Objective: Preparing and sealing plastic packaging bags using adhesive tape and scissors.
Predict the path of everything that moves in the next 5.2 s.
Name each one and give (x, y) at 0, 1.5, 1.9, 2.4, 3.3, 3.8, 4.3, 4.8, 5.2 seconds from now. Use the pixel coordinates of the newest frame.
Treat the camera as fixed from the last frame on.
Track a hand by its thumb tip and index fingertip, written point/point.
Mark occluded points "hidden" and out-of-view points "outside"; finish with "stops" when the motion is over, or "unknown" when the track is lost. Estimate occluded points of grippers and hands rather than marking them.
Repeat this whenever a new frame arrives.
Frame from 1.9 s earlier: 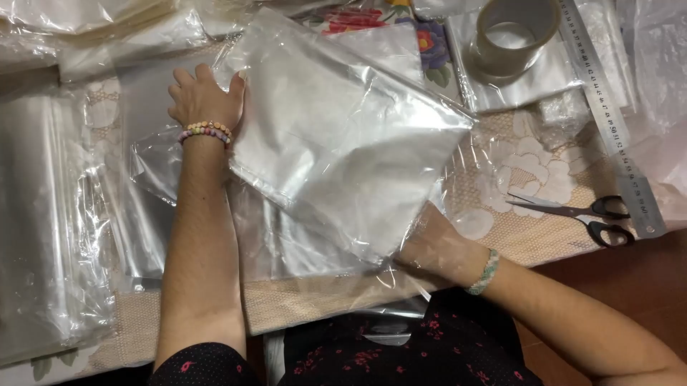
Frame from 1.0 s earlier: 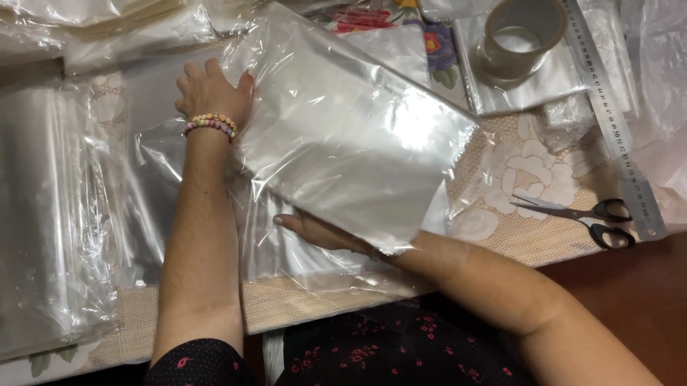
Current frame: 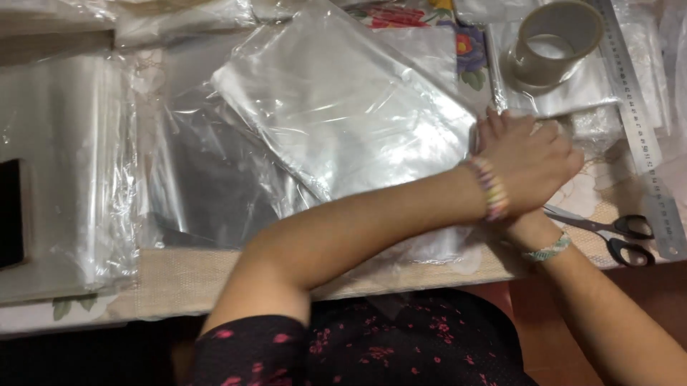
stack of clear plastic bags: (346, 109) (341, 119) (347, 114) (363, 106) (365, 119) stops
clear outer packaging bag: (349, 129) (342, 142) (359, 132) (369, 129) (371, 143) (368, 147) (359, 134) (358, 127) (361, 127)
left hand: (559, 174)/(560, 167) (578, 169)/(558, 184) (543, 271)/(524, 268) (299, 272)/(301, 223) (258, 269)/(262, 257) (241, 267)/(250, 256) (222, 223)/(238, 221) (226, 205)/(236, 209) (234, 218)/(236, 214)
right hand: (411, 224)/(398, 192) (368, 236)/(343, 199) (314, 238)/(302, 189) (328, 223)/(314, 174) (513, 270)/(495, 218) (503, 236)/(492, 227) (483, 240)/(489, 227) (493, 208)/(481, 215) (475, 190)/(482, 218)

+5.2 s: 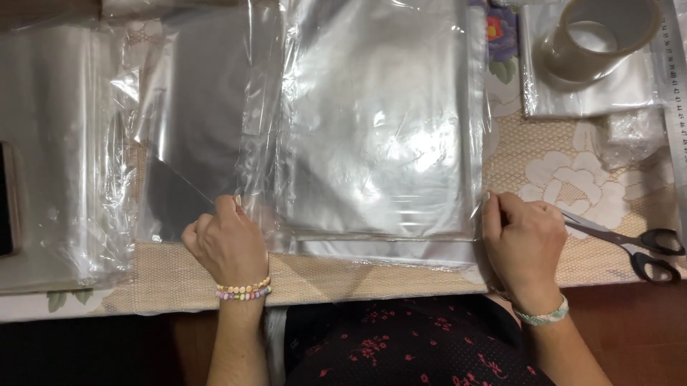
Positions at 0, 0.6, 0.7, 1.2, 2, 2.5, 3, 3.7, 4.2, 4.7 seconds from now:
roll of clear tape: (600, 38) (600, 38) (600, 38) (537, 39) (439, 82) (434, 86) (435, 85) (437, 96) (433, 110) (428, 123)
black-handled scissors: (631, 246) (631, 246) (631, 246) (631, 246) (631, 246) (631, 246) (631, 246) (631, 246) (631, 246) (573, 221)
left hand: (233, 212)/(236, 208) (428, 233)/(430, 176) (423, 220)/(426, 166) (436, 129)/(429, 80) (402, 107)/(398, 101) (397, 102)/(397, 106) (408, 109)/(411, 93) (433, 110)/(435, 111) (479, 16)/(455, 48) (477, 41)/(446, 59)
right hand: (492, 195)/(497, 225) (483, 194)/(492, 214) (491, 179)/(511, 194) (498, 80)/(518, 62) (422, 129)/(428, 123) (421, 134)/(426, 125) (424, 135)/(432, 121) (425, 132)/(450, 127) (407, 138)/(422, 129) (597, 215)/(585, 180)

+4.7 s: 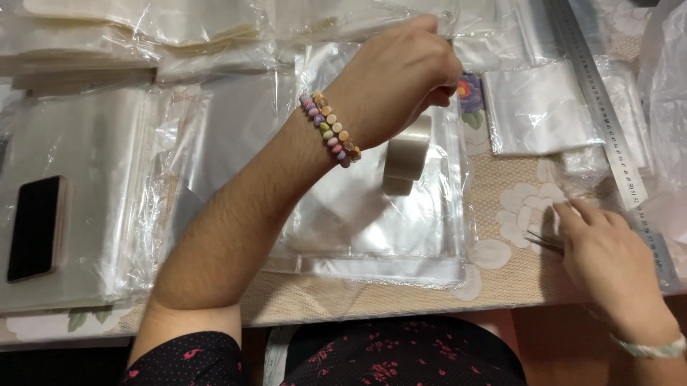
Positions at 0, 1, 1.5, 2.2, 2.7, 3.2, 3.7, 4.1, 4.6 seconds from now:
roll of clear tape: (408, 148) (400, 148) (397, 149) (399, 147) (415, 133) (415, 133) (415, 133) (415, 133) (405, 152)
black-handled scissors: (550, 243) (586, 240) (529, 127) (510, 103) (500, 104) (505, 113) (497, 110) (491, 109) (537, 78)
left hand: (442, 94)/(419, 105) (424, 69)/(423, 88) (409, 76)/(424, 85) (426, 82)/(439, 78) (490, 196)/(490, 196) (521, 217)/(510, 228) (491, 134)/(478, 103) (432, 117)/(423, 104) (432, 108)/(418, 106)
right hand: (565, 234)/(552, 205) (594, 276)/(599, 220) (533, 178)/(520, 139) (512, 149)/(495, 113) (511, 142)/(501, 109) (516, 150)/(502, 124) (506, 136)/(496, 106) (513, 125)/(497, 104) (529, 116)/(549, 80)

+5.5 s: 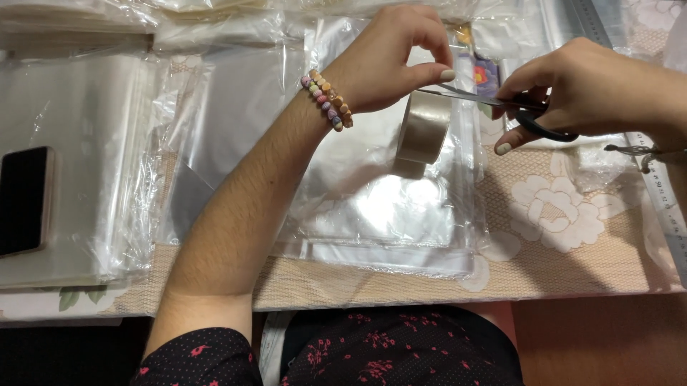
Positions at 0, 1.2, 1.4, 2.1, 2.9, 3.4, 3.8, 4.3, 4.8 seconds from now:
black-handled scissors: (505, 104) (515, 117) (503, 114) (499, 113) (548, 162) (527, 166) stops
left hand: (456, 73)/(447, 75) (444, 91)/(477, 7) (444, 92)/(476, 5) (444, 97)/(451, 8) (427, 98)/(426, 6) (424, 97)/outside (426, 100)/(410, 7) (424, 100)/(424, 42) (424, 100)/(425, 43)
right hand: (508, 153)/(500, 116) (512, 160)/(518, 129) (502, 157)/(503, 127) (501, 152)/(497, 123) (565, 179)/(569, 141) (451, 91)/(472, 90) (447, 94)/(458, 91) (443, 98)/(459, 94) (442, 99)/(464, 85)

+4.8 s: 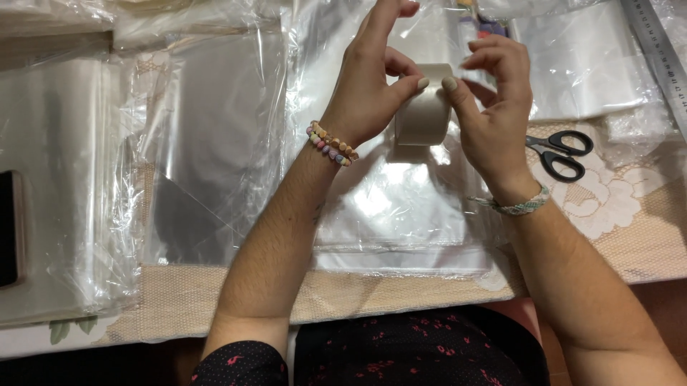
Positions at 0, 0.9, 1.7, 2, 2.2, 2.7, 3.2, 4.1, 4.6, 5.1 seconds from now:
stack of clear plastic bags: (381, 131) (381, 131) (381, 131) (381, 131) (381, 131) (381, 131) (381, 131) (381, 131) (381, 131) (392, 122)
clear outer packaging bag: (378, 133) (378, 133) (378, 133) (378, 133) (378, 133) (378, 133) (379, 146) (374, 147) (364, 138) (356, 137)
roll of clear tape: (423, 105) (572, 51) (580, 60) stops
small strip of clear tape: hidden hidden hidden (434, 124) (456, 135) (405, 205) (275, 191) (208, 134) (230, 113) outside
small strip of clear tape: hidden hidden (635, 49) (535, 126) (530, 132) (581, 228) (548, 261) (529, 262) (521, 259) (523, 258)
left hand: (422, 80)/(418, 10) (468, 95)/outside (458, 116)/outside (437, 219)/(434, 131) (444, 222)/(458, 141) (375, 257)/(403, 211) (280, 249)/(281, 206) (257, 198)/(209, 148) (251, 131)/(233, 119) (241, 48)/outside
right hand: (443, 77)/(468, 58) (544, 43)/(562, 26) (610, 92)/(654, 40) (485, 217)/(540, 126) (483, 221)/(535, 141) (499, 282)/(578, 229) (508, 296)/(551, 262) (492, 296)/(537, 264) (490, 285)/(533, 260) (491, 282)/(535, 261)

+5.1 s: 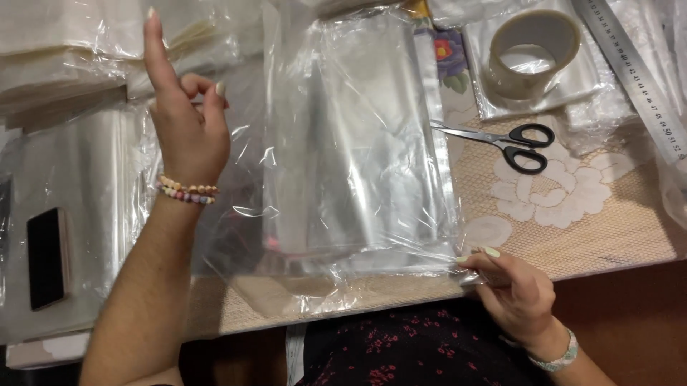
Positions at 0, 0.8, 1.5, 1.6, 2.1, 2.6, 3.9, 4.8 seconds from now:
stack of clear plastic bags: (352, 134) (351, 148) stops
clear outer packaging bag: (331, 150) (333, 159) (323, 179) (324, 181) (323, 181) (321, 167) (326, 155) (323, 156)
small strip of clear tape: (151, 11) (172, 109) (177, 193) (177, 205) (180, 262) (157, 233) (179, 197) (384, 175)
small strip of clear tape: (488, 250) (480, 258) (490, 295) (492, 290) (498, 264) (496, 222) (453, 151) (455, 135)
left hand: (209, 89)/(147, 24) (228, 164)/(170, 116) (266, 315)/(231, 285) (248, 303)/(227, 290) (231, 293)/(178, 264) (208, 249)/(161, 239) (222, 233)/(177, 204) (411, 220)/(384, 179)
right hand: (464, 275)/(495, 252) (453, 281)/(482, 259) (466, 295)/(483, 288) (462, 291)/(484, 288) (464, 287)/(491, 265) (458, 250)/(490, 232) (443, 196)/(460, 159) (442, 182)/(466, 145)

